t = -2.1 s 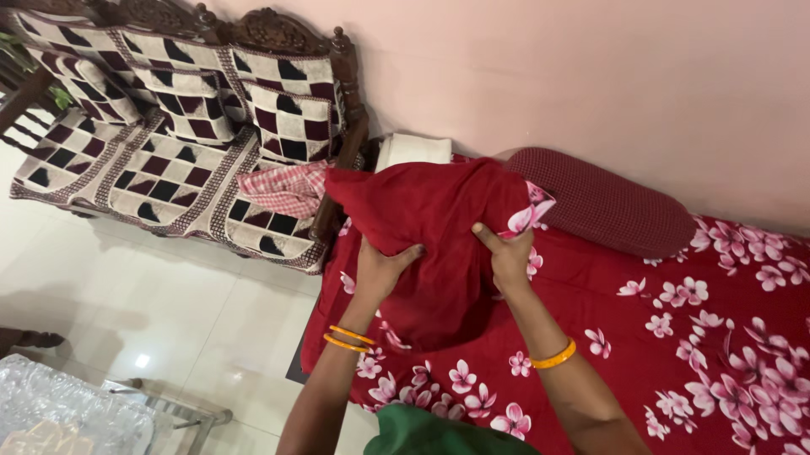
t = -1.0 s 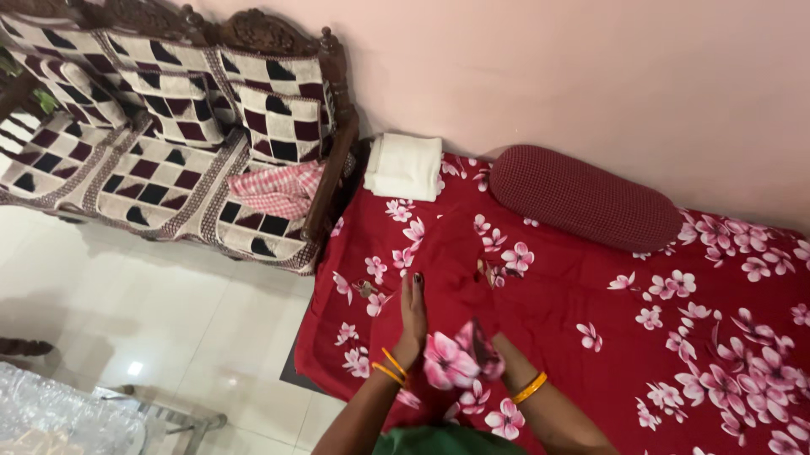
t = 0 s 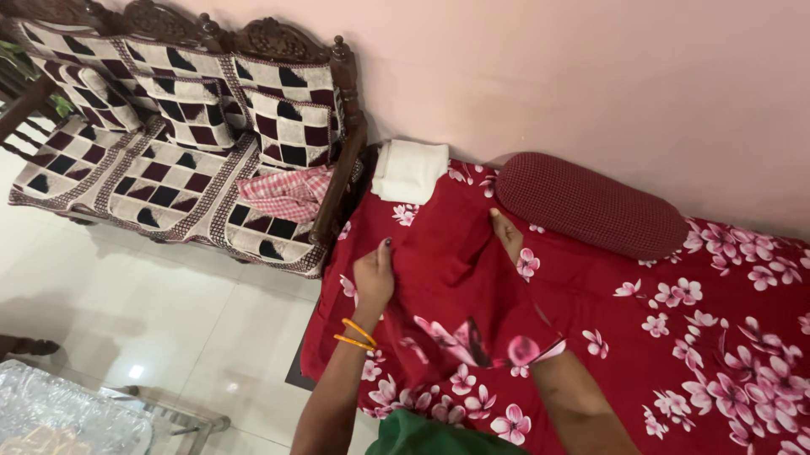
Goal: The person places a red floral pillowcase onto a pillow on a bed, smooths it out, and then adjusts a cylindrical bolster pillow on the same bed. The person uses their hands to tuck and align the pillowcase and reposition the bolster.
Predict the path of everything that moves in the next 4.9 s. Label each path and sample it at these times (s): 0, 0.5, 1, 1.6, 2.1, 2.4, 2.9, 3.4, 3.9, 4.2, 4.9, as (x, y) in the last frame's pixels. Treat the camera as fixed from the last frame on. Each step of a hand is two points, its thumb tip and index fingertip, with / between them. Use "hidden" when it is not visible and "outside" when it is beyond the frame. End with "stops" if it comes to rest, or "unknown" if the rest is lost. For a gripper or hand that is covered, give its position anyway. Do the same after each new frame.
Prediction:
pillow in red floral pillowcase: (453, 278) (462, 314) (451, 312) (424, 265) (419, 237) (468, 224) (447, 266) (373, 285) (413, 261) (448, 249) (475, 280)
left hand: (384, 245)/(388, 256) (424, 258)/(424, 256) (432, 247)/(424, 238) (333, 214)/(355, 199) (312, 195)/(337, 170) (413, 172)/(398, 158) (423, 287)/(410, 284) (386, 289)/(400, 279) (390, 257)/(400, 250) (381, 220)/(380, 213) (443, 301)/(467, 300)
right hand: (490, 219)/(485, 237) (468, 244)/(464, 255) (464, 273)/(462, 260) (476, 277)/(467, 266) (468, 320)/(461, 317) (470, 263)/(466, 261) (450, 265)/(459, 249) (411, 324)/(417, 260) (463, 289)/(459, 272) (510, 234)/(510, 223) (495, 200)/(486, 202)

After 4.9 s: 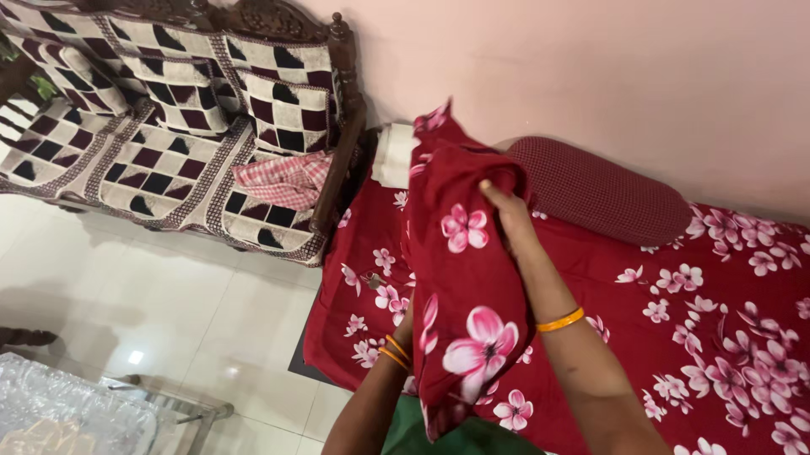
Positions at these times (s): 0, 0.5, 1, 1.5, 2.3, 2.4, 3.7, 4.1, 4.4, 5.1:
pillow in red floral pillowcase: (466, 265) (430, 291) (437, 288) (434, 278) (443, 280) (439, 286) (455, 303) (464, 287) (411, 296) (435, 334)
left hand: (433, 287)/(458, 285) (391, 253)/(408, 253) (386, 255)/(399, 251) (381, 257)/(406, 248) (410, 286)/(402, 232) (409, 282)/(399, 235) (399, 277)/(408, 281) (416, 254)/(418, 265) (354, 235)/(366, 249) (429, 274)/(429, 287)
right hand: (487, 183)/(477, 185) (481, 262)/(459, 271) (493, 235)/(494, 239) (491, 233)/(482, 224) (488, 277)/(469, 270) (481, 281)/(465, 271) (465, 280)/(476, 266) (480, 259)/(484, 251) (452, 305)/(451, 295) (469, 278)/(470, 272)

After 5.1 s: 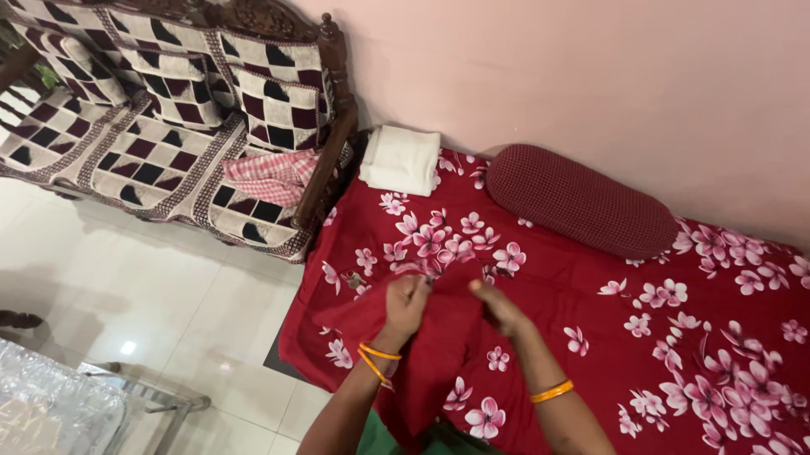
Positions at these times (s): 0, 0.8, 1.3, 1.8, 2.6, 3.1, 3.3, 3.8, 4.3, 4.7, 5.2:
pillow in red floral pillowcase: (428, 339) (440, 286) (434, 277) (432, 279) (459, 262) (418, 203) (421, 201) (408, 241) (445, 244) (463, 245) (441, 318)
left hand: (426, 278)/(424, 291) (430, 325)/(401, 291) (424, 236)/(421, 215) (421, 268)/(427, 246) (429, 265)/(428, 244) (375, 215)/(368, 200) (357, 212)/(351, 190) (389, 257)/(400, 246) (360, 247)/(385, 237) (415, 242)/(425, 242) (395, 249)/(408, 253)
right hand: (465, 285)/(467, 279) (452, 250)/(469, 240) (491, 245)/(517, 214) (427, 290)/(429, 234) (470, 215)/(484, 189) (516, 235)/(508, 226) (464, 231)/(472, 216) (446, 227)/(458, 243) (516, 206)/(504, 216) (515, 178)/(509, 173) (486, 294)/(484, 288)

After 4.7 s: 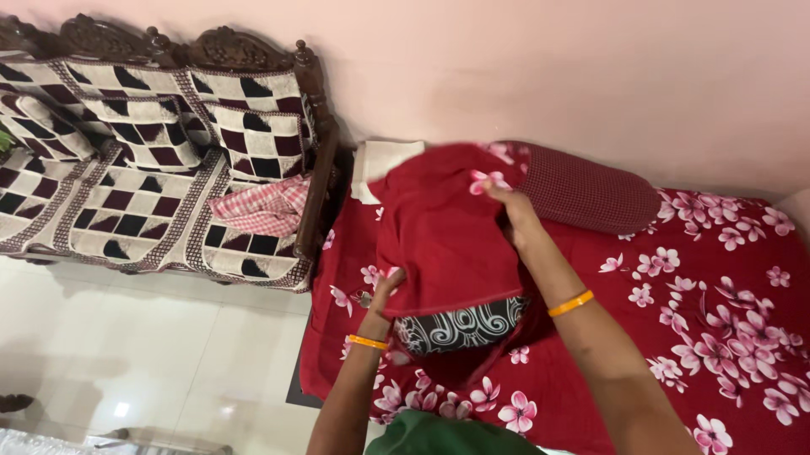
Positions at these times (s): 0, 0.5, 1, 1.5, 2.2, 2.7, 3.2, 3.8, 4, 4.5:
pillow in red floral pillowcase: (449, 253) (439, 328) (430, 342) (436, 266) (435, 281) (470, 294) (536, 240) (469, 292) (464, 287) (436, 330)
left hand: (401, 257)/(410, 256) (382, 268)/(395, 270) (388, 301)/(365, 293) (400, 233)/(385, 222) (455, 239)/(440, 222) (276, 265)/(268, 246) (319, 275)/(304, 263) (365, 288)/(381, 291) (367, 285)/(397, 299) (390, 308)/(405, 309)
right hand: (489, 181)/(482, 176) (479, 297)/(476, 291) (453, 328)/(449, 325) (498, 260)/(496, 254) (450, 303)/(472, 233) (500, 248)/(502, 238) (488, 249)/(521, 230) (463, 276)/(479, 253) (435, 294)/(443, 270) (439, 352)/(426, 339)

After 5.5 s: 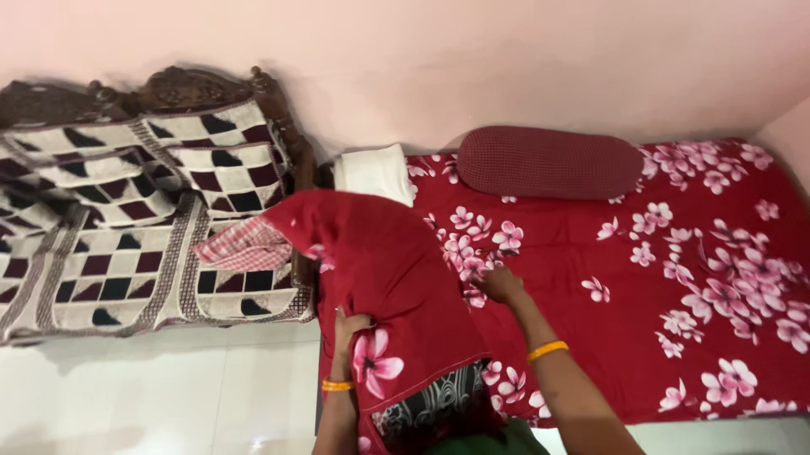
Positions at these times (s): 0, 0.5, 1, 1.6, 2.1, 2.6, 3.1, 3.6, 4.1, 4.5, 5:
pillow in red floral pillowcase: (392, 310) (401, 310) (394, 306) (422, 298) (498, 312) (516, 346) (635, 319) (632, 314) (632, 314) (632, 314) (632, 305)
left hand: (364, 319)/(363, 293) (372, 325)/(372, 299) (376, 323)/(370, 296) (379, 306)/(386, 279) (427, 269)/(413, 239) (568, 309)/(574, 277) (577, 349)/(566, 314) (604, 367)/(596, 324) (605, 348)/(613, 312) (587, 322)/(599, 282) (592, 309)/(601, 269)
right hand: (476, 297)/(476, 288) (411, 269)/(425, 232) (391, 270)/(398, 225) (478, 296)/(462, 291) (508, 323)/(523, 297) (565, 375)/(572, 337) (698, 338)/(711, 309) (654, 410)/(644, 384) (651, 373)/(657, 352) (619, 342)/(637, 314) (607, 314)/(630, 293)

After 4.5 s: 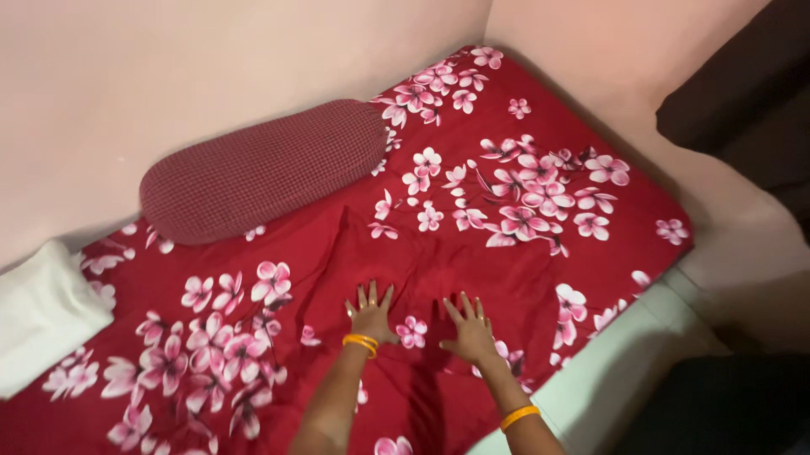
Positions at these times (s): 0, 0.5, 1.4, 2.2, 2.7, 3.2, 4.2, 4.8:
pillow in red floral pillowcase: (443, 284) (438, 289) (424, 335) (414, 364) (394, 366) (414, 344) (407, 347) (389, 389)
left hand: (399, 347)/(389, 285) (402, 321)/(387, 264) (375, 376)/(378, 325) (348, 304)/(363, 284) (361, 317)/(357, 292) (378, 295)/(373, 277) (380, 303)/(377, 288) (361, 334)/(342, 341)
right hand: (443, 349)/(445, 301) (420, 317)/(433, 271) (429, 401)/(436, 339) (457, 353)/(456, 313) (408, 343)/(420, 320) (393, 317)/(411, 297) (391, 335)/(415, 313) (395, 376)/(418, 344)

